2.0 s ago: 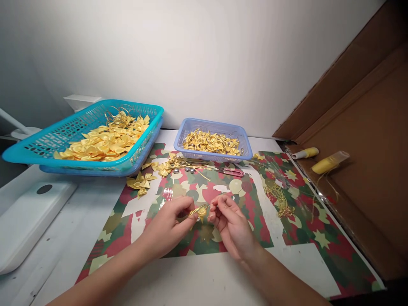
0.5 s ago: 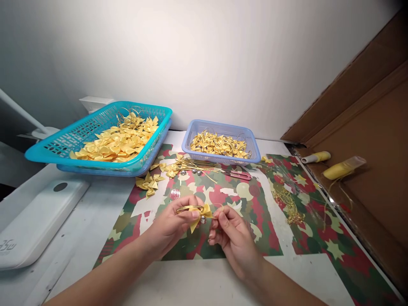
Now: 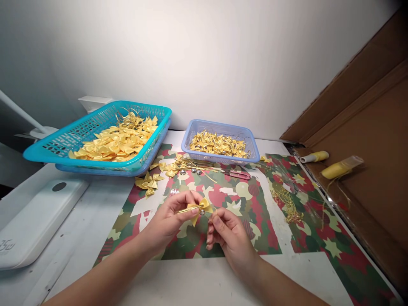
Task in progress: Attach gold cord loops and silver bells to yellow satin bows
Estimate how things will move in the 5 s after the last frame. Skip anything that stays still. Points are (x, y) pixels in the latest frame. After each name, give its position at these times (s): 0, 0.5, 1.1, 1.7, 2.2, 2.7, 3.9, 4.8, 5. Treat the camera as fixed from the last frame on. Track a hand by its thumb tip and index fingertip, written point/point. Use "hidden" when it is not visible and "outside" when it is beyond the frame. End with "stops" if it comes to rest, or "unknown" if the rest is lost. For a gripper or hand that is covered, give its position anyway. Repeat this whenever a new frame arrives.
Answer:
yellow satin bow with gold loop and bell: (201, 209) (207, 222) (209, 256) (209, 222) (208, 223) (205, 218) (206, 222) stops
thin gold thread: (211, 213) (218, 216) (227, 219) (228, 209) (222, 210) (216, 212) (215, 223) stops
left hand: (200, 208)/(190, 216) (209, 222)/(199, 228) (215, 255)/(202, 258) (211, 221)/(199, 228) (211, 221)/(201, 228) (208, 217)/(196, 222) (207, 219)/(196, 226) stops
right hand: (215, 215)/(211, 226) (205, 216)/(205, 226) (240, 187)/(242, 191) (249, 189)/(248, 198) (216, 215)/(212, 222) (224, 222)/(222, 232) (221, 226)/(223, 239) stops

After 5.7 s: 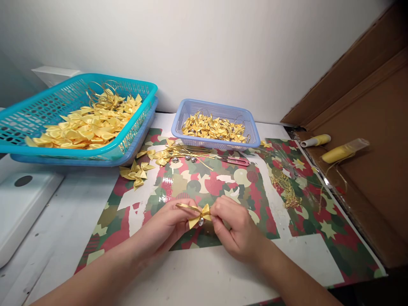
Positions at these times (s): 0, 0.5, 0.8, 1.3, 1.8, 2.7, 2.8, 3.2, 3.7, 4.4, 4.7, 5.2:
left hand: (205, 211)/(191, 219) (204, 210)/(188, 222) (203, 209)/(189, 220) (203, 209)/(190, 219) (203, 207)/(190, 221) (204, 209)/(190, 222) (205, 210)/(191, 221) (201, 215)/(196, 216) (198, 215)/(196, 215) (205, 214)/(191, 223) (206, 219)/(193, 226) (210, 214)/(193, 227)
right hand: (216, 217)/(219, 229) (219, 212)/(214, 226) (219, 212)/(216, 225) (218, 213)/(218, 225) (223, 213)/(219, 227) (220, 213)/(217, 227) (220, 212)/(219, 226) (221, 213)/(218, 227) (220, 212)/(215, 224) (217, 214)/(215, 228) (217, 214)/(217, 226) (213, 212)/(212, 218)

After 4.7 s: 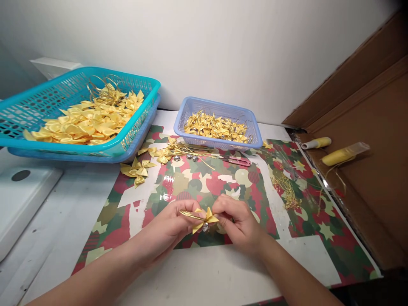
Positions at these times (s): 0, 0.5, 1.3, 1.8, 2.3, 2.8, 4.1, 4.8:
yellow satin bow with gold loop and bell: (205, 220) (206, 219) (201, 207) (202, 209) (203, 206) (205, 205) (198, 187) (196, 187)
thin gold thread: hidden hidden hidden hidden hidden hidden (209, 206) (244, 205)
left hand: (209, 218)/(195, 225) (213, 214)/(196, 226) (205, 206)/(197, 218) (209, 209)/(198, 221) (208, 207)/(200, 219) (209, 203)/(199, 215) (200, 186)/(191, 196) (202, 184)/(189, 193)
right hand: (219, 214)/(219, 226) (216, 211)/(214, 218) (210, 216)/(204, 215) (214, 208)/(212, 218) (211, 206)/(205, 210) (215, 204)/(211, 208) (219, 217)/(216, 225) (321, 231)/(322, 240)

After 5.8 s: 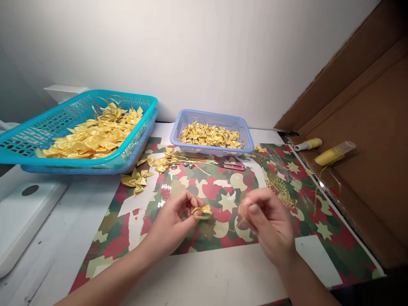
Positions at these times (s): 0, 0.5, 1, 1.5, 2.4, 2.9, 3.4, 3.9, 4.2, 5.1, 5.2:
left hand: (201, 207)/(195, 209) (204, 209)/(204, 204) (203, 205)/(200, 201) (205, 204)/(199, 198) (204, 202)/(198, 197) (203, 200)/(197, 197) (206, 207)/(201, 209) (203, 205)/(201, 212) (202, 204)/(199, 212) (203, 207)/(201, 212) (205, 206)/(202, 210)
right hand: (253, 203)/(248, 206) (210, 209)/(208, 215) (209, 215)/(207, 222) (210, 216)/(207, 222) (209, 214)/(209, 222) (208, 213)/(208, 221) (209, 212)/(209, 220) (209, 211)/(208, 219) (209, 212)/(208, 221) (208, 210)/(208, 217) (208, 210)/(208, 217)

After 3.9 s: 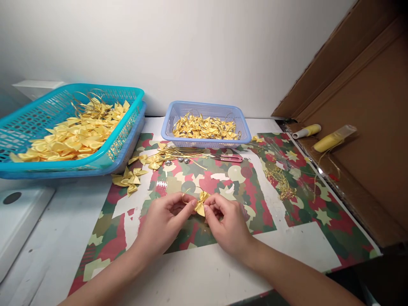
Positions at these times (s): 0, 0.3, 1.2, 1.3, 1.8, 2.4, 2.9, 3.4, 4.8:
left hand: (200, 201)/(199, 208) (198, 200)/(197, 208) (200, 203)/(199, 208) (201, 202)/(200, 206) (203, 204)/(201, 207) (199, 200)/(193, 211) (194, 207)/(195, 213) (196, 203)/(196, 210) (194, 203)/(187, 208)
right hand: (207, 207)/(206, 215) (206, 207)/(206, 216) (206, 205)/(206, 213) (206, 205)/(205, 212) (205, 205)/(201, 211) (204, 204)/(199, 209) (204, 203)/(199, 207) (204, 199)/(197, 205) (260, 175)/(258, 179)

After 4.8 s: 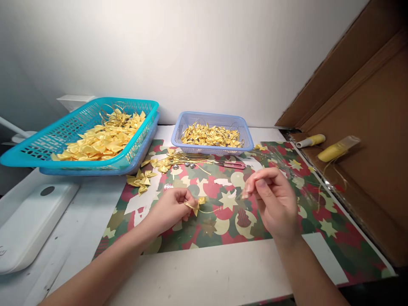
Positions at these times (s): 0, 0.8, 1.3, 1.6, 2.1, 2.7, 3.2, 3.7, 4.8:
yellow satin bow with gold loop and bell: (198, 205) (188, 186) (194, 186) (192, 178) (187, 180) (190, 184) (192, 186) (196, 178) (193, 179)
thin gold thread: (218, 208) (194, 148) (194, 157) (194, 160) (193, 165) (195, 166) hidden hidden hidden
left hand: (198, 205)/(192, 209) (182, 138)/(178, 161) (201, 168)/(206, 174) (192, 161)/(195, 173) (192, 166)/(193, 178) (192, 173)/(184, 184) (197, 170)/(194, 185) (198, 171)/(198, 183) (194, 168)/(200, 176)
right hand: (258, 179)/(256, 183) (198, 145)/(200, 148) (194, 156)/(192, 156) (193, 166)/(191, 164) (199, 167)/(200, 169) (200, 162)/(202, 165) (196, 166)/(197, 167) (190, 167)/(194, 170) (191, 162)/(193, 165)

